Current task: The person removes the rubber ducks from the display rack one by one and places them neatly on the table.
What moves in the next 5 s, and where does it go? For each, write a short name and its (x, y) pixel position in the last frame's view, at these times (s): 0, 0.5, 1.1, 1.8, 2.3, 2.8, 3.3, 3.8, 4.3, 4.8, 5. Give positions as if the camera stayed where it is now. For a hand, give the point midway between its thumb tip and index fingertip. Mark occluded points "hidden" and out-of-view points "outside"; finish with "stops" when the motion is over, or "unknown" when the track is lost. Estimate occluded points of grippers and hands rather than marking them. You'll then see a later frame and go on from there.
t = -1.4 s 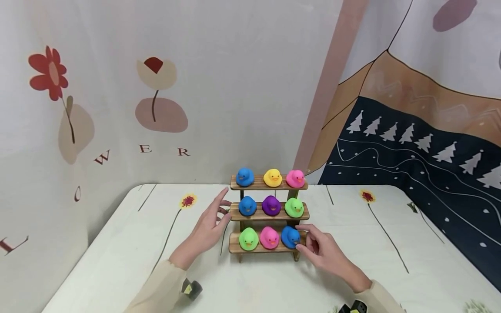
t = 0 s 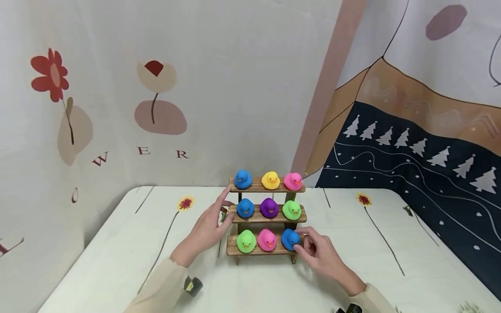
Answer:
blue rubber duck: (290, 240) (298, 240) (309, 233) (314, 231) (319, 230) (322, 226) stops
right hand: (288, 242) (295, 241) (307, 234) (312, 231) (315, 229) (318, 225) (318, 225) (319, 223) (320, 222) (320, 219) (320, 218)

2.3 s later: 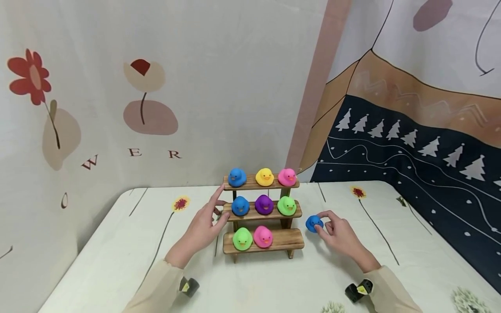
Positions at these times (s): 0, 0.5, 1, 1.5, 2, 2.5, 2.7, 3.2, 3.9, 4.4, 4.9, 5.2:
right hand: (310, 224) (313, 219) (314, 219) (315, 217) (315, 217) (316, 214) (316, 212) (312, 214) (301, 224) (292, 230) (286, 233) (281, 235)

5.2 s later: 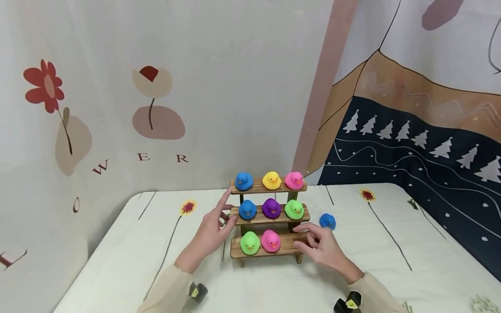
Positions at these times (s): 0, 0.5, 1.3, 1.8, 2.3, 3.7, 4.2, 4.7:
pink rubber duck: (271, 241) (271, 241) (271, 241) (271, 241) (271, 241) (278, 240) (285, 240) (294, 240)
right hand: (288, 239) (283, 239) (272, 241) (268, 242) (267, 242) (273, 242) (280, 241) (289, 241)

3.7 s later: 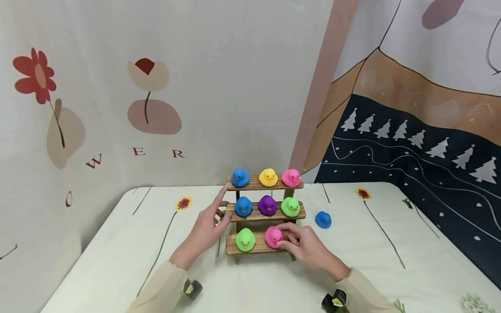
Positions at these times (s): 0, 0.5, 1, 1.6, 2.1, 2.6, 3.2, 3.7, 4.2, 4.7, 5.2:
pink rubber duck: (274, 237) (281, 238) (289, 238) (297, 237) (303, 236) (309, 232) (318, 221) (325, 215) (332, 212) (338, 212) (340, 215)
right hand: (269, 239) (276, 238) (285, 239) (291, 238) (297, 237) (303, 235) (312, 222) (319, 215) (328, 211) (336, 211) (336, 213)

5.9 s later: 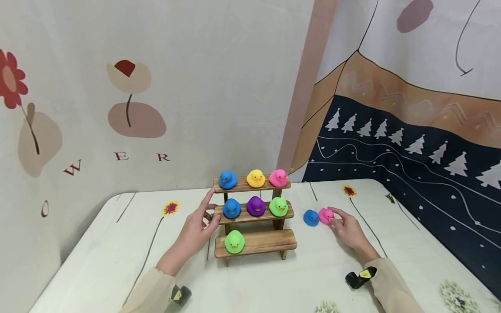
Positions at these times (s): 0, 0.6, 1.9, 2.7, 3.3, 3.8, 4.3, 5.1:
right hand: (324, 213) (327, 212) (290, 230) (276, 234) (269, 236) (263, 237) (259, 238) (248, 238)

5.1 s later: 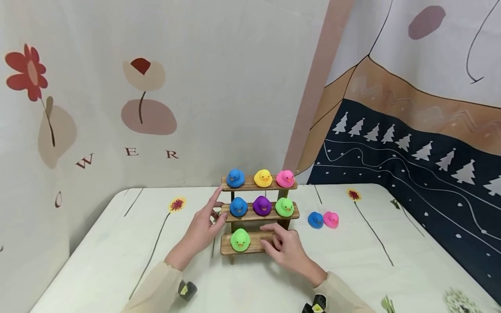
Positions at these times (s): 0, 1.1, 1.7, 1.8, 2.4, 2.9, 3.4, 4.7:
green rubber duck: (240, 240) (240, 240) (240, 240) (240, 241) (242, 240) (243, 239) (248, 239) (263, 237)
right hand: (254, 237) (235, 240) (233, 240) (233, 240) (234, 241) (237, 240) (242, 240) (257, 239)

